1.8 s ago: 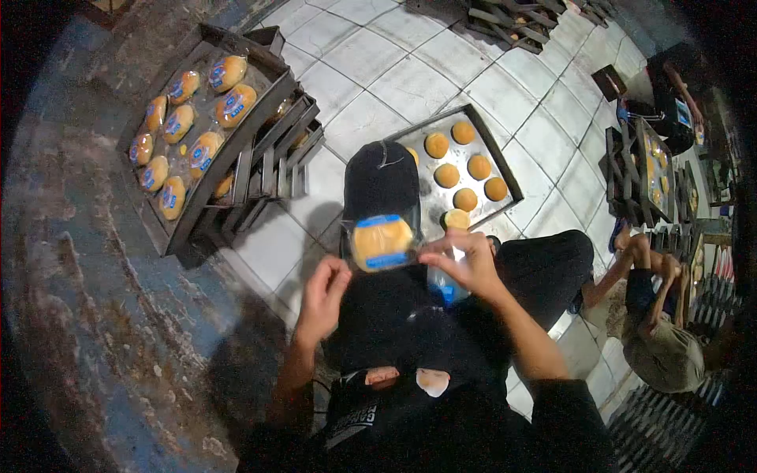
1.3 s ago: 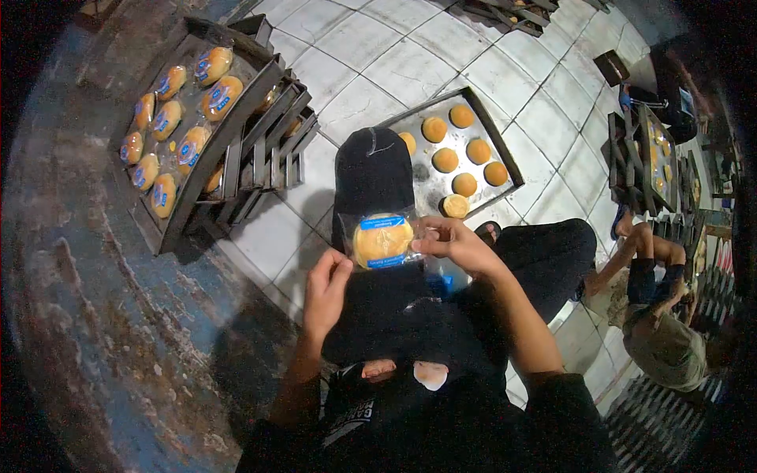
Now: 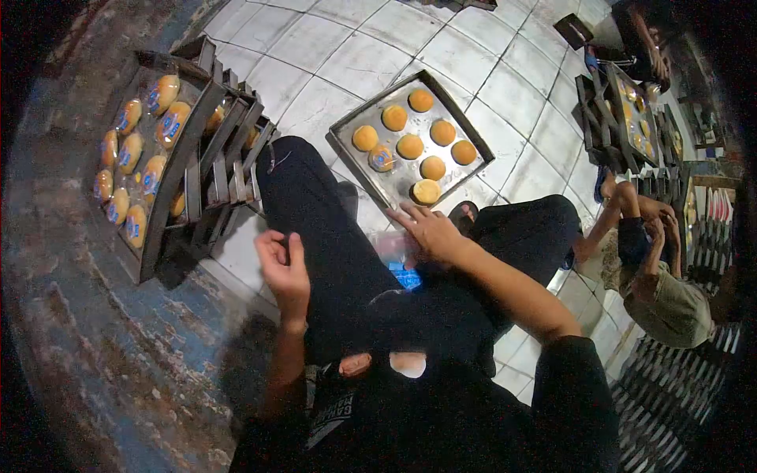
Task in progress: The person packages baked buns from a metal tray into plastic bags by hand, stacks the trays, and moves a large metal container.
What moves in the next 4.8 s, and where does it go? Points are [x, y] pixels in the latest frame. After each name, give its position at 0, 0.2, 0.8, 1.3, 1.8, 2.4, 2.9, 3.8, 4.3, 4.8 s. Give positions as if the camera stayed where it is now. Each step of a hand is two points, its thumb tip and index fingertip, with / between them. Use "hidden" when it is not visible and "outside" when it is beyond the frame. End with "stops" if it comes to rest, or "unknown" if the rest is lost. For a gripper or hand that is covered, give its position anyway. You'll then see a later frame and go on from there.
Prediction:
round golden bun: [426, 190] [426, 190] [426, 190] [426, 190] [426, 190] [426, 190] [422, 187] [456, 191] [413, 260] [417, 194]
clear bag with blue label: hidden hidden [388, 229] [312, 230] [346, 213] [324, 166] [331, 173] [341, 210] [402, 309] [410, 206]
left hand: [295, 237]/[284, 236] [304, 249]/[287, 241] [393, 243]/[390, 224] [326, 233]/[297, 196] [339, 225]/[321, 185] [309, 176]/[304, 175] [311, 176]/[303, 174] [330, 220]/[333, 214] [395, 315]/[411, 256] [341, 207]/[387, 201]
right hand: [410, 251]/[394, 210] [422, 228]/[417, 201] [458, 175]/[456, 163] [416, 260]/[409, 235] [428, 178]/[424, 176] [432, 160]/[438, 157] [418, 180]/[428, 177] [509, 199]/[450, 144] [448, 300]/[441, 225] [424, 262]/[402, 244]

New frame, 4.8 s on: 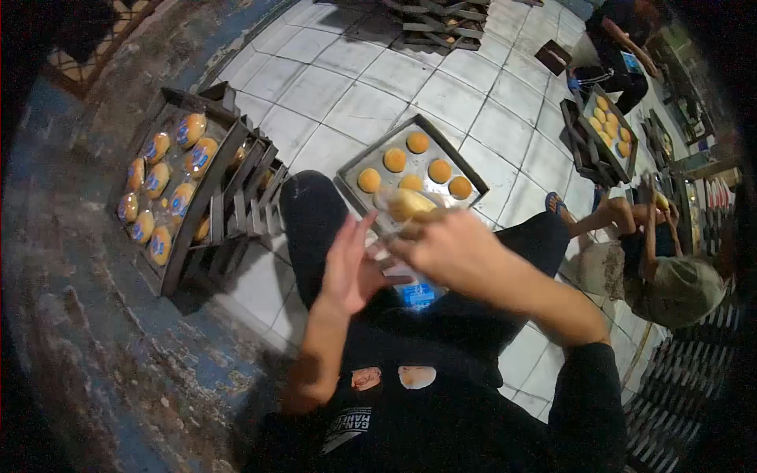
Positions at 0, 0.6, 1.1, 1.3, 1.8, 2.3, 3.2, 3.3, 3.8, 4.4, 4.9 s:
round golden bun: [409, 207] [326, 205] [307, 217] [291, 225] [343, 250] [364, 295] [384, 291] [405, 249] [413, 216] stops
clear bag with blue label: [403, 215] [332, 213] [313, 225] [297, 228] [347, 251] [367, 295] [385, 295] [406, 252] [413, 216] stops
clear bag with blue label: hidden hidden hidden hidden hidden hidden hidden hidden [407, 284] [409, 253] [340, 200]
left hand: [348, 217]/[386, 216] [275, 202]/[302, 174] [248, 218]/[268, 186] [227, 235]/[261, 196] [299, 250]/[289, 233] [300, 264]/[295, 269] [338, 277]/[321, 267] [338, 272]/[321, 263] [333, 273]/[316, 265] [394, 262]/[402, 255] [338, 211]/[333, 210]
right hand: [416, 254]/[398, 242] [362, 360]/[353, 338] [325, 333]/[316, 311] [330, 262]/[321, 236] [345, 241]/[344, 232] [367, 233]/[367, 230] [403, 253]/[391, 260] [417, 223]/[414, 219] [425, 258]/[431, 254] [439, 236]/[451, 241] [441, 152]/[443, 158]

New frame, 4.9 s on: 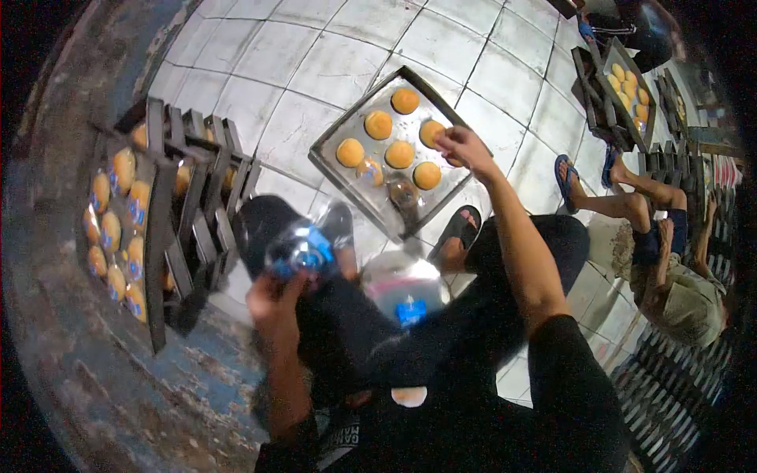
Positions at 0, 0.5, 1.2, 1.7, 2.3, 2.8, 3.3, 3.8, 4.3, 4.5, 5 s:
round golden bun: [427, 175] [420, 169] [383, 271] [377, 359] [327, 263] [279, 289] [328, 299] [325, 284] [346, 302] [363, 304] [423, 177]
clear bag with blue label: [304, 253] [311, 277] [329, 256] [388, 317] [337, 244] [290, 260] [334, 281] [330, 277] [348, 299] [365, 304] [423, 177]
left hand: [303, 273]/[297, 267] [304, 258]/[297, 257] [322, 305]/[318, 280] [381, 404]/[390, 345] [258, 325]/[301, 275] [212, 351]/[246, 314] [284, 346]/[271, 329] [284, 355]/[281, 361] [312, 342]/[307, 341] [310, 325]/[290, 321] [297, 322]/[280, 322]
right hand: [436, 137]/[439, 142] [416, 165]/[432, 168] [394, 336]/[387, 239] [406, 438]/[394, 408] [349, 414]/[341, 401] [312, 393]/[289, 388] [322, 354]/[318, 336] [352, 346]/[350, 332] [357, 337]/[345, 324] [379, 329]/[364, 333] [454, 203]/[457, 185]

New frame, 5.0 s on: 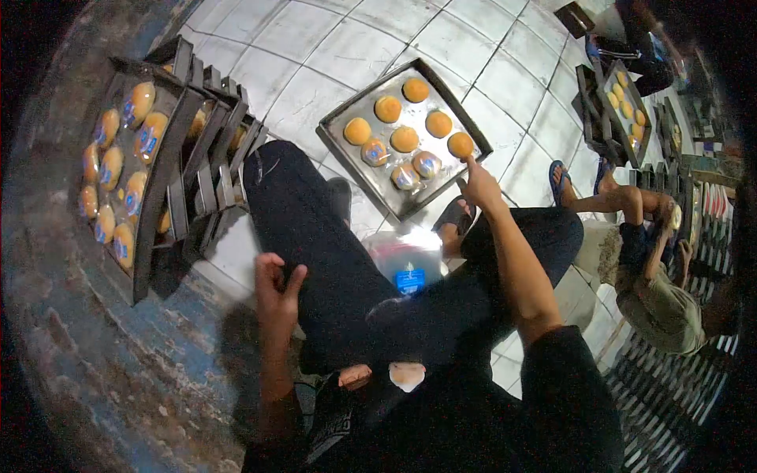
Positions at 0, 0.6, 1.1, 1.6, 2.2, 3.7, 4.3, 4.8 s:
round golden bun: [460, 144] [460, 144] [460, 144] [462, 142] [468, 101] [417, 272] [444, 281] [394, 326]
clear bag with blue label: hidden [405, 278] [389, 225] [337, 179] [341, 170] [330, 290] [312, 269] [368, 345]
left hand: [302, 265]/[283, 265] [355, 280]/[326, 249] [374, 229]/[382, 231] [326, 179]/[327, 184] [326, 182]/[327, 187] [321, 300]/[337, 294] [311, 284]/[311, 271] [353, 341]/[352, 281]
right hand: [458, 181]/[462, 165] [421, 279]/[422, 274] [473, 186]/[489, 169] [466, 137]/[472, 147] [476, 95]/[475, 91] [409, 301]/[403, 233] [457, 305]/[435, 220] [412, 351]/[407, 276]

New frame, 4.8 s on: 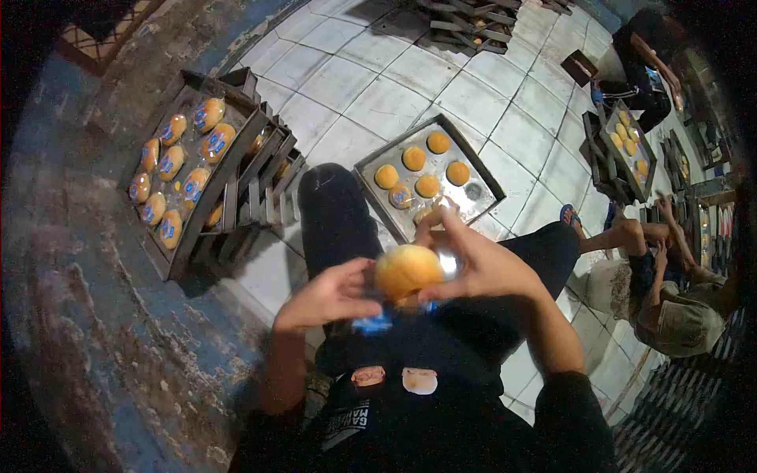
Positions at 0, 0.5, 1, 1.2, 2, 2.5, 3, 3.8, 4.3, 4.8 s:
round golden bun: [408, 274] [403, 310] [373, 216] [365, 210] [353, 247] [369, 293] [369, 276] [482, 177] [474, 189] [474, 189]
clear bag with blue label: [384, 312] [403, 310] [374, 222] [366, 217] [356, 247] [371, 292] [370, 277] [482, 178] [474, 189] [474, 189]
left hand: [372, 301]/[376, 259] [400, 328]/[419, 277] [327, 205]/[359, 182] [321, 201]/[347, 176] [325, 261]/[313, 239] [316, 259]/[312, 265] [341, 291]/[336, 301] [346, 255]/[327, 251] [343, 253]/[326, 249] [378, 264]/[369, 256]
right hand: [422, 296]/[419, 235] [425, 340]/[411, 309] [381, 308]/[374, 292] [366, 303]/[365, 284] [369, 240]/[371, 232] [388, 240]/[387, 237] [396, 271]/[401, 270] [486, 175]/[493, 175] [439, 257]/[448, 247] [438, 276]/[443, 273]

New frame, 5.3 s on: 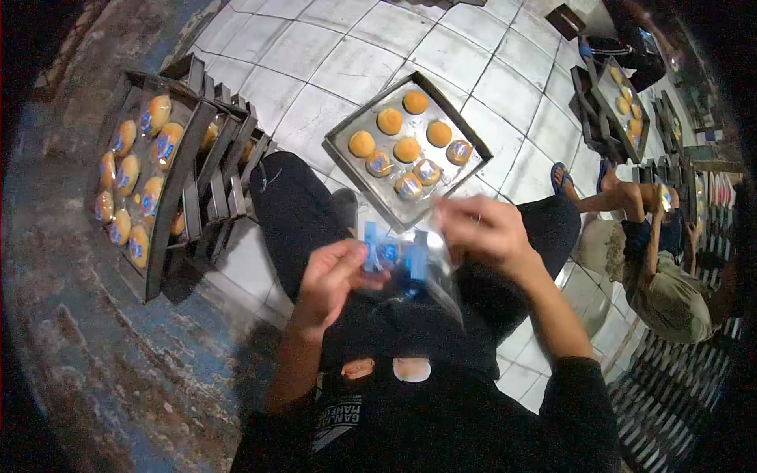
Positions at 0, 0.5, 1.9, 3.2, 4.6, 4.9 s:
round golden bun: [406, 149] [406, 149] [411, 157] [392, 332] [280, 255] [307, 264]
clear bag with blue label: [394, 253] [339, 197] [319, 195] [399, 332] [280, 256] [306, 265]
left hand: [358, 249]/[376, 247] [314, 203]/[323, 211] [301, 210]/[298, 205] [392, 348]/[409, 291] [229, 265]/[282, 227] [288, 278]/[271, 254]
right hand: [451, 230]/[427, 215] [407, 148]/[407, 154] [431, 172]/[405, 123] [433, 385]/[403, 326] [320, 295]/[307, 278] [338, 273]/[333, 259]

